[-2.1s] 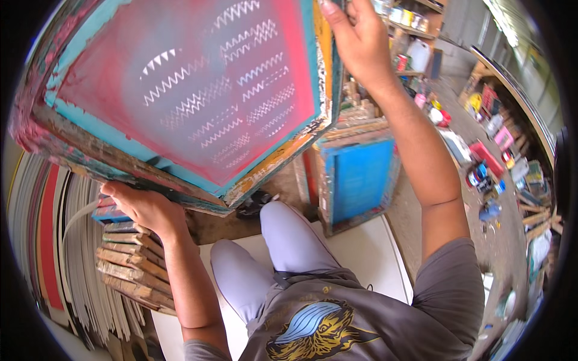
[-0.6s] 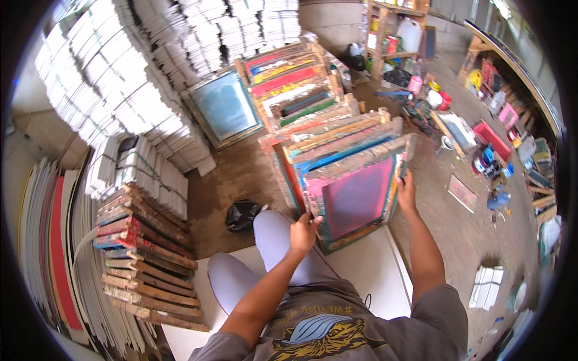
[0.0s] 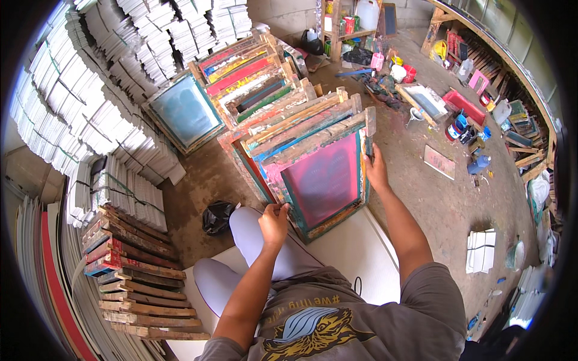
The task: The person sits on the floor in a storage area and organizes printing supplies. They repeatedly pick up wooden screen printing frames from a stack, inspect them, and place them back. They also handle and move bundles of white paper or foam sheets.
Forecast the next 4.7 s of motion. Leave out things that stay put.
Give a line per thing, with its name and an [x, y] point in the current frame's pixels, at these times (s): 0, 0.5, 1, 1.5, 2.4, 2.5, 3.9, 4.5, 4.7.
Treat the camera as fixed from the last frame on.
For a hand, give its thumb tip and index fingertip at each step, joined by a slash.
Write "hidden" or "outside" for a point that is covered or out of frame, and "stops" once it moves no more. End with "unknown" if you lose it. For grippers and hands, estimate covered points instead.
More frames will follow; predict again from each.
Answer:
pink screen frame with zigzag pattern: [322, 183] [308, 159] stops
light blue screen frame with zigzag pattern: [185, 113] [185, 113] [185, 113] [185, 113] [184, 120] [182, 121] [109, 243] [356, 179] [359, 191]
left hand: [287, 205]/[279, 205] [253, 166]/[253, 167] [184, 141]/[176, 140] [176, 142]/[171, 142] [177, 161]/[176, 162] [176, 162]/[175, 164] [74, 283]/[80, 269] [291, 206]/[278, 196] [314, 210]/[303, 203]
right hand: [367, 154]/[374, 143] [306, 125]/[307, 119] [193, 132]/[187, 120] [183, 109]/[175, 97] [174, 105]/[162, 102] [175, 104]/[161, 102] [155, 150]/[158, 108] [428, 142]/[431, 128] [420, 158]/[423, 148]

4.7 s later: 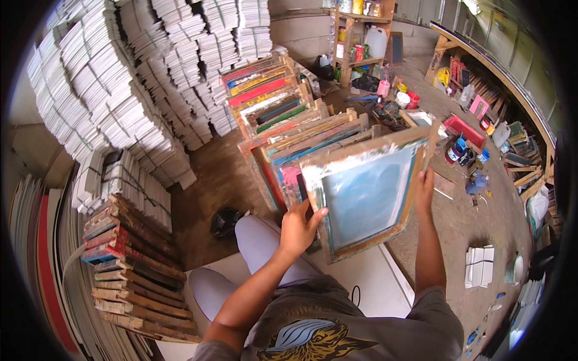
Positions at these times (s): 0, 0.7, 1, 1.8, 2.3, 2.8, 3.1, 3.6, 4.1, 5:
light blue screen frame with zigzag pattern: [366, 199] [345, 201] [343, 199] [343, 180] stops
green screen frame: [144, 219] [144, 219] [144, 219] [144, 219] [144, 219] [144, 219] [144, 219] [144, 219] [113, 210] [176, 205]
left hand: [326, 209]/[316, 204] [312, 216]/[302, 216] [310, 215]/[299, 216] [232, 227]/[220, 222] [107, 232]/[106, 229] [120, 217]/[114, 210] [117, 221]/[112, 213] [118, 221]/[112, 214] unknown
right hand: [421, 172]/[423, 164] [383, 181]/[386, 174] [381, 177]/[382, 171] [279, 204]/[285, 181] [142, 216]/[140, 201] [122, 191]/[123, 188] [171, 214]/[174, 209] [238, 234]/[242, 226] [120, 201]/[120, 195] [186, 157]/[187, 156]

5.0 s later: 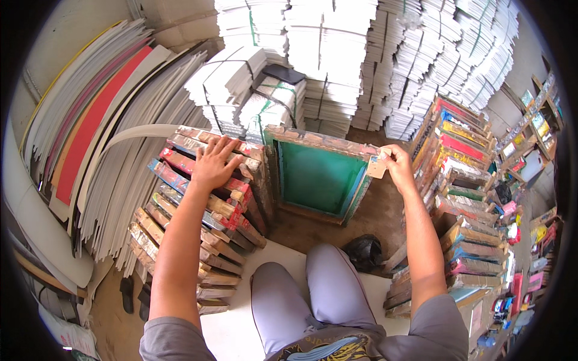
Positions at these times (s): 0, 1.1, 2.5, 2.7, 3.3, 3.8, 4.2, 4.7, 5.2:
light blue screen frame with zigzag pattern: [468, 293] [468, 293] [468, 293] [468, 293] [468, 293] [468, 293] [468, 293] [468, 293] [447, 306]
green screen frame: [318, 179] [336, 172] [383, 124] [384, 124] [384, 118] stops
right hand: [380, 154]/[379, 152] [331, 142]/[335, 124] [390, 102]/[388, 91] [392, 101]/[388, 91] [391, 88]/[388, 82] [393, 84]/[392, 79] [388, 89]/[392, 77] [422, 145]/[430, 128] [479, 270]/[488, 284]

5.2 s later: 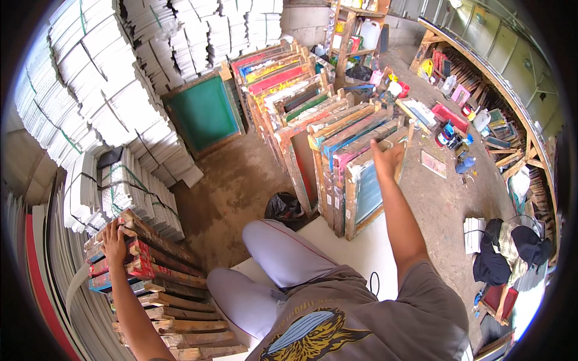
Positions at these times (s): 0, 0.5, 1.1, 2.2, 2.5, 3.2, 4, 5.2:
light blue screen frame with zigzag pattern: [372, 188] [388, 202] [402, 203] [378, 171] [378, 171] [378, 171] [378, 171] hidden
light blue screen frame with red and white edges: [149, 233] [149, 233] [149, 233] [149, 233] [149, 233] [112, 234] [190, 171] [205, 124]
left hand: [119, 232]/[113, 223] [125, 229]/[117, 221] [123, 227]/[115, 219] [127, 235]/[117, 226] [127, 237]/[115, 230] [131, 238]/[113, 238] [127, 248]/[111, 246] [125, 265]/[110, 258]
right hand: [371, 140]/[393, 139] [396, 161]/[400, 154] [414, 170]/[421, 158] [269, 158]/[274, 138] [129, 227]/[126, 212] [122, 230]/[120, 219] [189, 139]/[182, 130] [205, 98]/[203, 90]

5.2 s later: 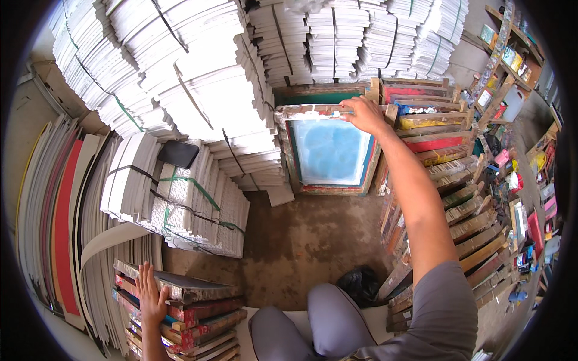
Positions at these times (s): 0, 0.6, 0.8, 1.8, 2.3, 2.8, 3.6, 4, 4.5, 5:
light blue screen frame with red and white edges: [330, 151] [326, 134] [324, 135] [324, 141] [322, 139] [321, 149] [329, 152] [334, 148] [335, 139] [324, 138]
right hand: [343, 118]/[343, 105] [334, 102]/[335, 83] [327, 109]/[325, 82] [329, 111]/[322, 85] [325, 109]/[320, 88] [336, 136]/[337, 122] [328, 146]/[338, 134] [325, 148]/[334, 135] [322, 129]/[331, 119] [312, 109]/[317, 92]

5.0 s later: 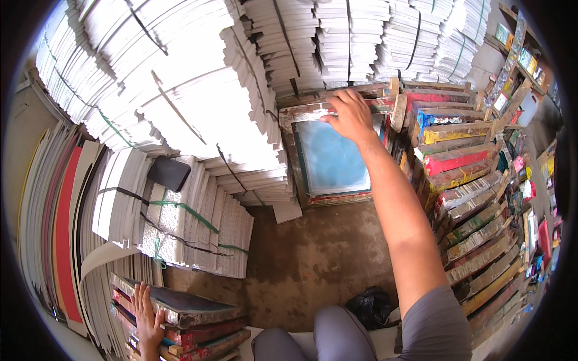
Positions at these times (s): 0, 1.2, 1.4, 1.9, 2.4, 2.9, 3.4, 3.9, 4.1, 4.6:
light blue screen frame with red and white edges: [336, 153] [283, 248] stops
pink screen frame with circle pattern: [181, 302] [181, 302] [181, 302] [155, 277] [157, 297] [165, 296] [317, 232] [349, 177] [351, 166] [351, 159]
left hand: [162, 311]/[147, 288] [173, 295]/[159, 274] [170, 301]/[152, 277] [167, 317]/[149, 297] [167, 323]/[150, 301] [166, 323]/[150, 301] [162, 333]/[146, 311] unknown
right hand: [322, 118]/[327, 97] [173, 311]/[171, 283] [175, 311]/[170, 287] [167, 289]/[155, 269] [138, 275]/[123, 251] [131, 249]/[123, 197] [337, 200]/[330, 167] [378, 145]/[366, 125] [378, 132]/[367, 113] [374, 117]/[364, 100]

